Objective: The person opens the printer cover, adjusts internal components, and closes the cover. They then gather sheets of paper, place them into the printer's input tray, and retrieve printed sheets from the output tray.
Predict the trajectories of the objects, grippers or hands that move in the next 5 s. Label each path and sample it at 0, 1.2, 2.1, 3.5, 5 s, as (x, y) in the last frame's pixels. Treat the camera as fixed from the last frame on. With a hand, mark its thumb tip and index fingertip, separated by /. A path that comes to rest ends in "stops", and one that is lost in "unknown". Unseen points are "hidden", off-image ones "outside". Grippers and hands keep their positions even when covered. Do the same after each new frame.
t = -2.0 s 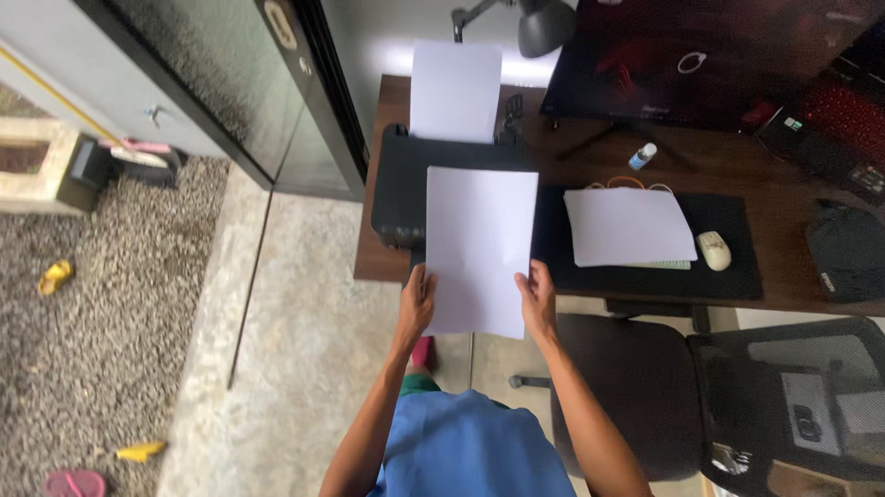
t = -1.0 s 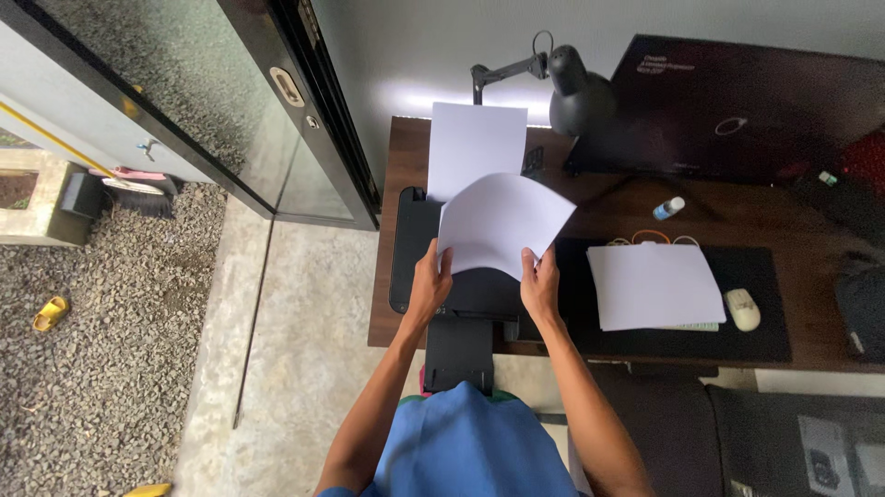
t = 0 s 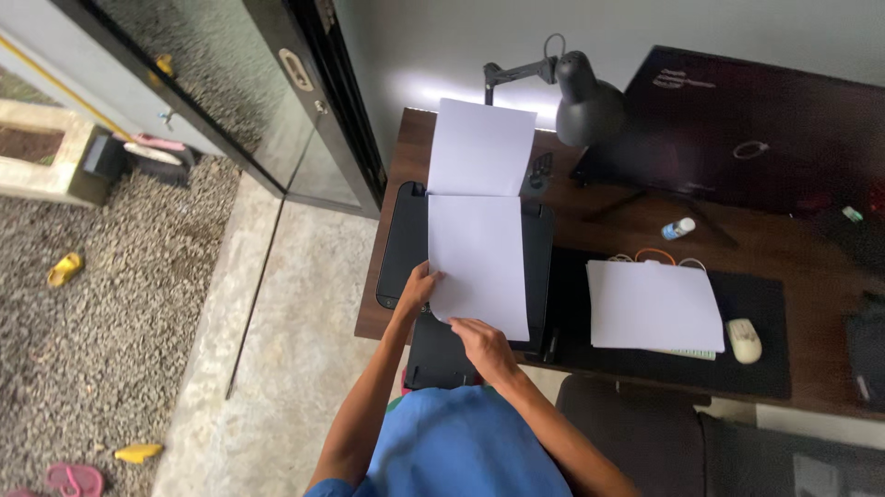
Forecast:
left hand: (442, 273)/(446, 267) (422, 295)/(431, 295) (424, 293)/(438, 296) stops
right hand: (460, 331)/(453, 320) (502, 298)/(499, 295) (450, 317)/(461, 315) (441, 328)/(443, 307) (448, 320)/(446, 310)

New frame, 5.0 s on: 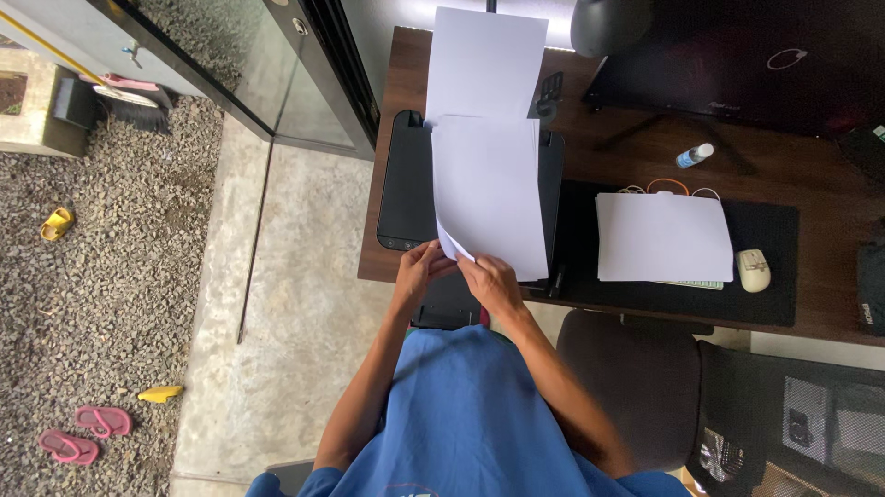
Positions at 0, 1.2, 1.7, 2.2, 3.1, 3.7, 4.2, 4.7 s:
stack of white paper: (488, 195) (483, 195) (492, 191) (489, 197) (499, 199) (472, 223) (459, 242) (471, 232)
left hand: (433, 241)/(449, 242) (440, 247)/(451, 248) (444, 251)/(450, 244) (450, 251)/(454, 246) (456, 241)/(453, 259) (442, 227)/(437, 228) (430, 249)/(426, 241) (440, 251)/(429, 222)
right hand: (460, 265)/(456, 255) (497, 246)/(502, 243) (548, 231)/(540, 220) (470, 264)/(469, 255) (472, 272)/(479, 254) (453, 300)/(454, 270) (520, 252)/(509, 255) (508, 239)/(504, 240)

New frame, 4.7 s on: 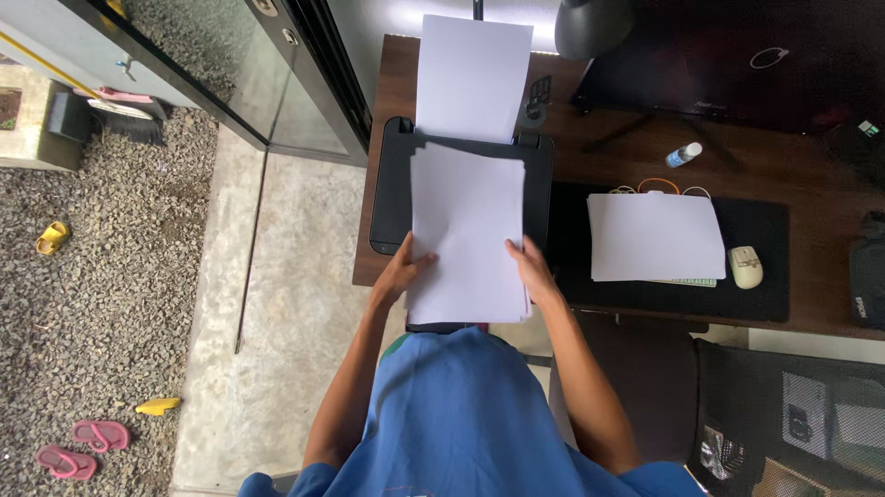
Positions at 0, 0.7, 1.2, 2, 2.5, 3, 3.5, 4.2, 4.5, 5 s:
stack of white paper: (467, 235) (483, 180) (487, 182) (482, 68) (479, 66) (472, 66) (474, 76) stops
left hand: (437, 254)/(425, 225) (440, 189)/(420, 176) (440, 192)/(425, 181) (423, 60)/(416, 57) (426, 65)/(422, 65) (419, 81)/(411, 73) (414, 127)/(412, 123) (415, 132)/(408, 91) (405, 122)/(400, 120) (407, 127)/(410, 119)
right hand: (505, 241)/(500, 243) (519, 208)/(542, 184) (524, 207)/(549, 181) (529, 83)/(533, 79) (532, 83)/(532, 79) (522, 94)/(525, 86) (511, 144)/(514, 140) (508, 127)/(528, 93) (520, 136)/(518, 131) (515, 143)/(512, 142)

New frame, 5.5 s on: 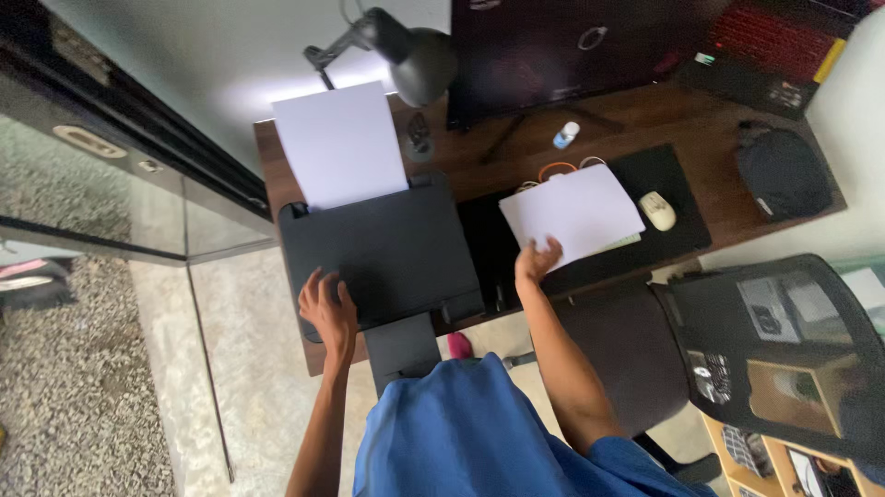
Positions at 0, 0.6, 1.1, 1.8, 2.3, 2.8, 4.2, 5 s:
stack of white paper: (571, 215) (577, 216) (581, 206) (448, 238) (400, 247) (393, 235) (398, 251) (400, 257)
left hand: (342, 286)/(335, 274) (364, 306)/(358, 298) (370, 306)/(363, 295) (420, 272)/(418, 268) (361, 278)/(360, 273) (356, 277)/(353, 279) (372, 311)/(380, 308) (388, 329)/(382, 332)
right hand: (534, 232)/(553, 230) (545, 249)/(540, 261) (568, 228)/(565, 228) (555, 206)/(518, 222) (440, 252)/(440, 238) (436, 243)/(441, 224) (413, 311)/(415, 297) (453, 268)/(459, 261)

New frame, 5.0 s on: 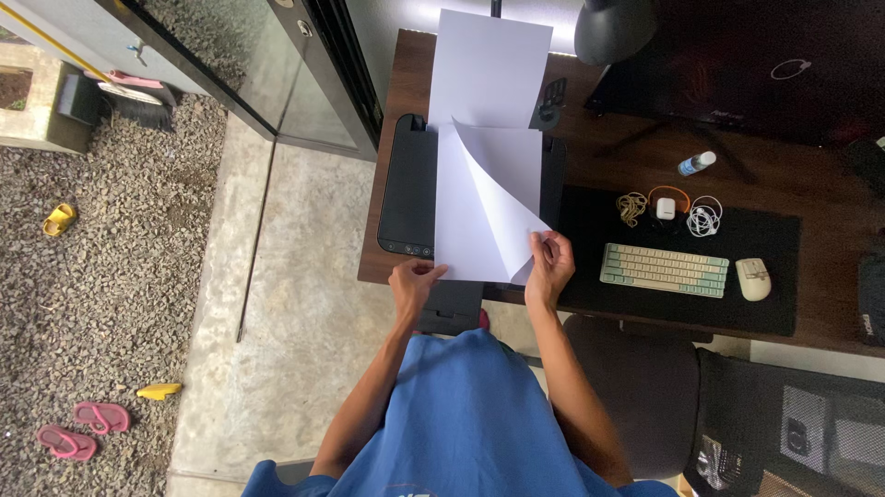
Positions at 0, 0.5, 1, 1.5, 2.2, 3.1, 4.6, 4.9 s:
right hand: (534, 238)/(542, 234) (530, 235)/(534, 222) (471, 266)/(468, 249) (518, 240)/(546, 219) (525, 240)/(523, 228) (561, 232)/(567, 216) (516, 243)/(538, 221) (547, 236)/(544, 222)

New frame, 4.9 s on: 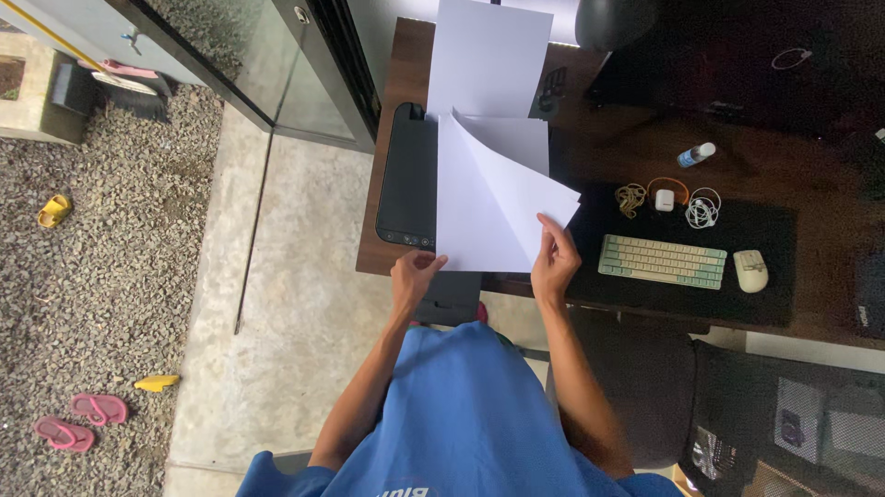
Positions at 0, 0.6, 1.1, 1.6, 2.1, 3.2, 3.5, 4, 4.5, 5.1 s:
left hand: (444, 257)/(432, 257) (440, 256)/(434, 255) (460, 242)/(464, 245) (447, 257)/(434, 259) (438, 253)/(433, 252) (437, 243)/(434, 244) (440, 255)/(429, 257) (436, 253)/(433, 257) (434, 250)/(426, 249) (438, 241)/(436, 242)
right hand: (545, 227)/(542, 214) (533, 233)/(529, 218) (482, 258)/(481, 242) (547, 227)/(550, 212) (534, 233)/(535, 217) (525, 235)/(544, 215) (547, 229)/(542, 215) (525, 237)/(518, 223) (514, 242)/(506, 227) (508, 239)/(516, 219)

